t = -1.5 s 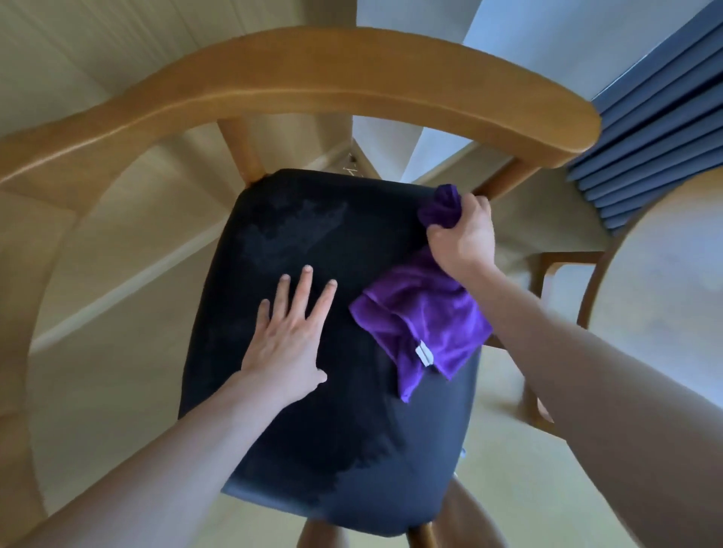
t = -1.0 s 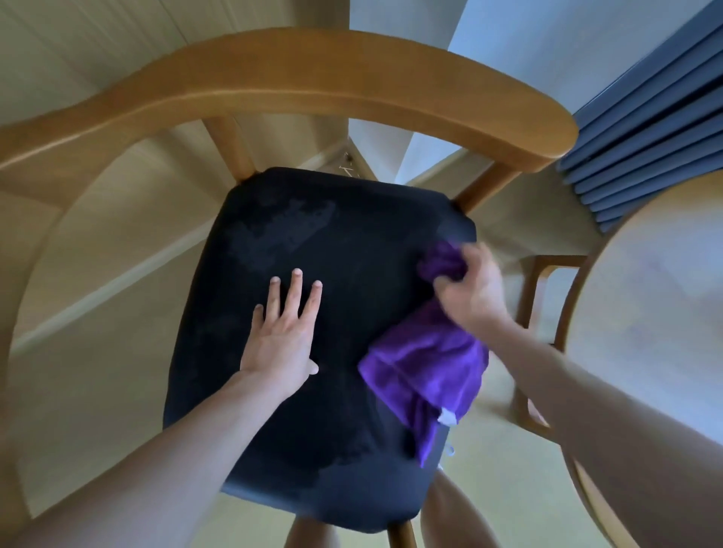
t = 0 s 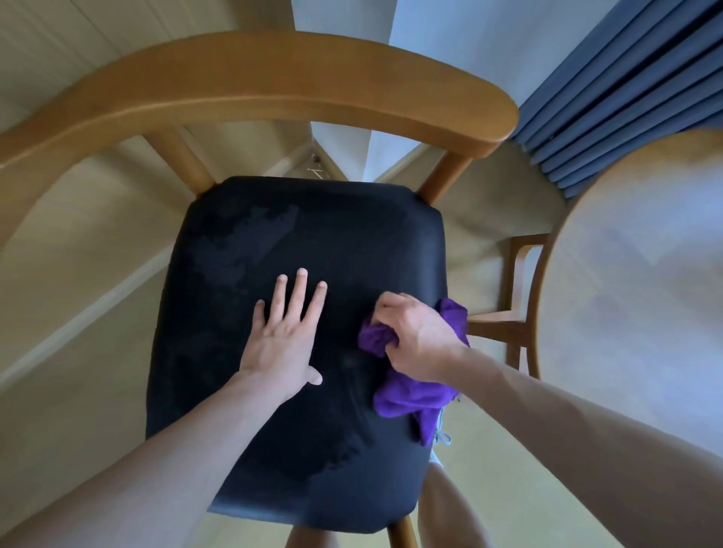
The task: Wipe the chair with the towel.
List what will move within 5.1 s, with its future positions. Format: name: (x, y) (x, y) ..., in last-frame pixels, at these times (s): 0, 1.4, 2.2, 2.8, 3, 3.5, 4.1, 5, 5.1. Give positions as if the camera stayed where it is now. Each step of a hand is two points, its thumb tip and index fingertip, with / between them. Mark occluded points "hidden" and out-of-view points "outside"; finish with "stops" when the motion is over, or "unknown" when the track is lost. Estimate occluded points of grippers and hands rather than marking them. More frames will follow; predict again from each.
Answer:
purple towel: (416, 373) (419, 341) (412, 390) (407, 404) (414, 418) (396, 414) (386, 415) (362, 410) (374, 424)
left hand: (324, 376)/(316, 277) (305, 402)/(325, 320) (285, 415)/(302, 339) (300, 456)/(277, 359) (299, 457)/(277, 359) (296, 459)/(271, 358) (266, 467)/(237, 365) (261, 464)/(239, 365) (248, 462)/(234, 367)
right hand: (397, 339)/(382, 330) (407, 285)/(404, 255) (349, 377)/(344, 360) (351, 389)/(349, 358) (354, 463)/(338, 448) (306, 449)/(299, 428) (298, 424)/(285, 394) (277, 406)/(268, 380) (290, 449)/(276, 424)

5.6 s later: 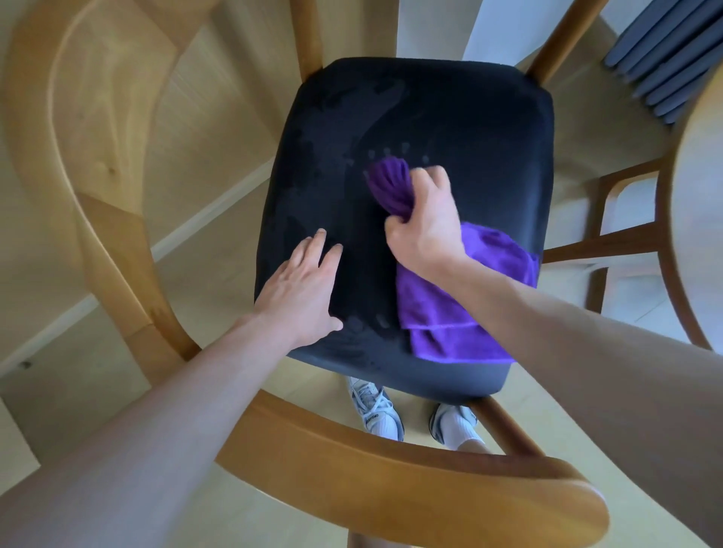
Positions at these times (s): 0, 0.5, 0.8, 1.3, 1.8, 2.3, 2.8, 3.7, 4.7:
purple towel: (452, 288) (507, 299) (498, 285) (548, 371) (544, 299) (538, 346) (492, 396) (510, 402) (504, 354)
left hand: (344, 320)/(337, 237) (327, 306)/(308, 228) (352, 325)/(361, 249) (385, 319)/(404, 247) (400, 325)/(434, 256) (414, 336)/(458, 280) (416, 339)/(462, 286) (435, 355)/(452, 311) (385, 434)/(342, 378)
right hand: (404, 219)/(410, 208) (470, 366)/(459, 369) (419, 294)/(409, 285) (549, 345)/(538, 341) (495, 319)/(489, 316) (554, 332)/(550, 316) (524, 408)/(499, 400) (532, 400)/(502, 391) (445, 323)/(440, 336)

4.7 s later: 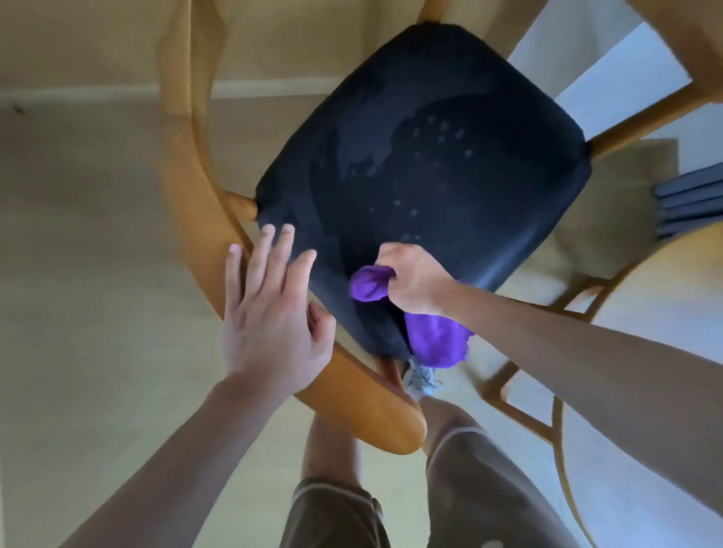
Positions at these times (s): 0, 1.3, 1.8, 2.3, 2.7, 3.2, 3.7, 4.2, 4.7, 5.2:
purple towel: (427, 325) (408, 288) (402, 284) (386, 285) (358, 241) (383, 297) (390, 316) (456, 471) (413, 443) (448, 544)
left hand: (312, 306)/(305, 255) (307, 298)/(294, 273) (307, 304)/(298, 285) (307, 308)/(295, 282) (305, 305)/(297, 280) (305, 303)/(291, 263) (394, 339)/(377, 296) (442, 480)/(390, 445) (405, 482)/(372, 423) outside/(420, 540)
right hand: (401, 279)/(391, 285) (349, 314)/(331, 307) (330, 228)/(326, 223) (318, 256)/(312, 260) (283, 269)/(266, 250) (390, 275)/(351, 277) (398, 335)/(388, 307) (474, 468)/(491, 487) (426, 451)/(429, 446) outside/(461, 480)

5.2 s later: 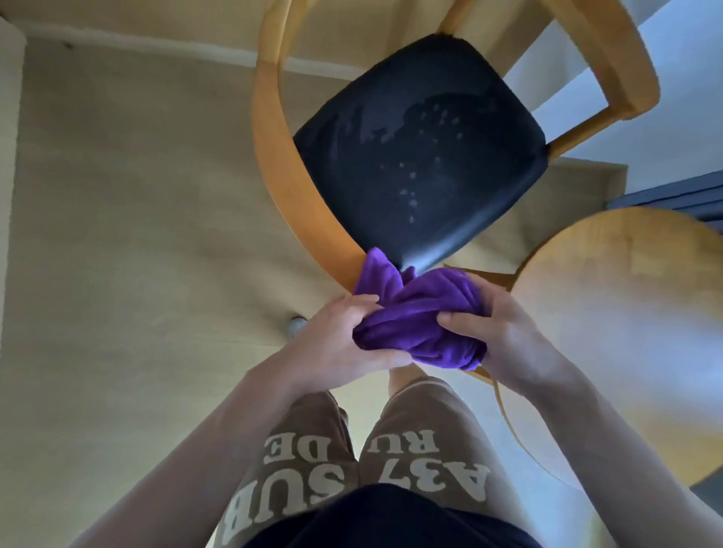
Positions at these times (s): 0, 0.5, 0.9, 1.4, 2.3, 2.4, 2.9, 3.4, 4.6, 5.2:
purple towel: (416, 314) (350, 349) (360, 269) (355, 266) (359, 267) (358, 270) (339, 248) (347, 252) stops
left hand: (410, 355)/(399, 322) (331, 330)/(310, 320) (345, 252)/(338, 238) (369, 219)/(351, 228) (366, 236)/(345, 233) (371, 244)/(350, 240) (351, 223)/(331, 217) (356, 213)/(328, 211) (355, 215)/(334, 216) (356, 217)/(337, 219)
right hand: (432, 322)/(426, 287) (413, 325)/(416, 321) (362, 286)/(396, 274) (387, 244)/(389, 277) (433, 258)/(412, 276) (418, 278)/(407, 281) (391, 255)/(382, 272) (383, 255)/(408, 270) (398, 274)/(400, 282) (397, 274)/(406, 298)

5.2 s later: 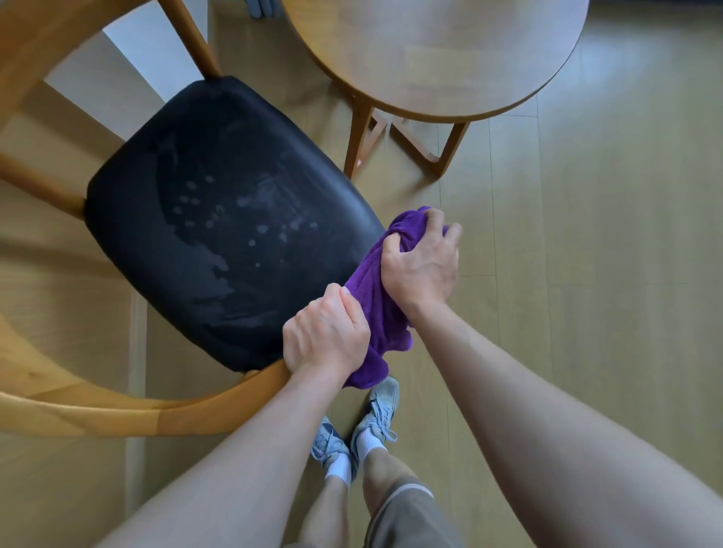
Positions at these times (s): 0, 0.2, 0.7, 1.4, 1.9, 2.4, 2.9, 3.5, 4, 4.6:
purple towel: (378, 294) (378, 297) (356, 312) (367, 308) (349, 328) (323, 351) (332, 338) (267, 390) (210, 406) (227, 399)
left hand: (343, 288)/(342, 311) (340, 292)/(339, 315) (251, 353)/(250, 382) (250, 359)/(246, 384) (251, 356)/(250, 382) (245, 358)/(241, 387) (222, 371)/(210, 396) (173, 390)/(149, 398) (150, 378)/(135, 384) (153, 378)/(143, 377)
right hand: (397, 234)/(420, 221) (398, 224)/(401, 235) (371, 268)/(381, 255) (376, 231)/(386, 251) (341, 308)/(362, 299) (283, 335)/(306, 312) (316, 302)/(353, 316) (259, 386)/(292, 369) (183, 379)/(200, 403) (208, 346)/(218, 383)

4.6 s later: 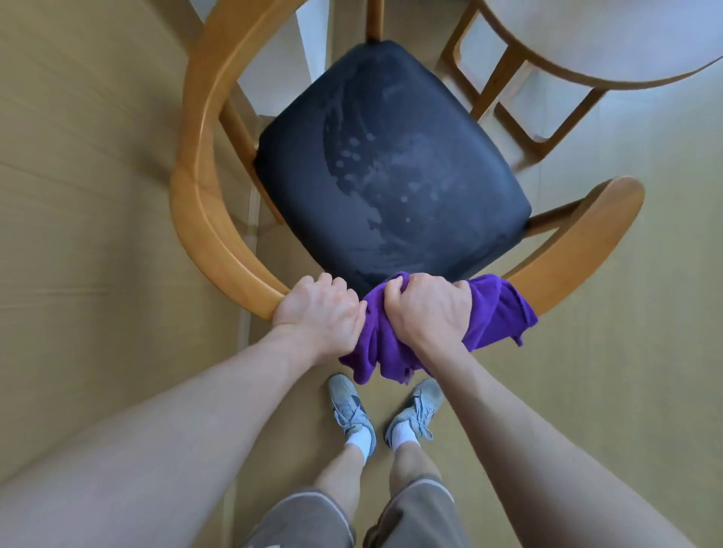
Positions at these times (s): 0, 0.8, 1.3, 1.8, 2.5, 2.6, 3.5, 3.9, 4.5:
purple towel: (424, 325) (414, 320) (433, 319) (404, 328) (260, 285) (251, 277) (211, 212) (219, 228) (222, 199)
left hand: (366, 298)/(343, 300) (358, 301)/(340, 305) (358, 297)/(332, 311) (348, 306)/(332, 313) (227, 222)/(248, 223) (225, 219)/(253, 213) (192, 164)/(178, 151) (228, 229)/(168, 175) (213, 193)/(180, 167)
right hand: (405, 277)/(415, 311) (375, 362)/(397, 335) (473, 333)/(462, 297) (406, 347)/(416, 331) (261, 308)/(273, 294) (251, 299)/(261, 286) (203, 271)/(221, 252) (242, 308)/(238, 244) (191, 268)/(227, 262)

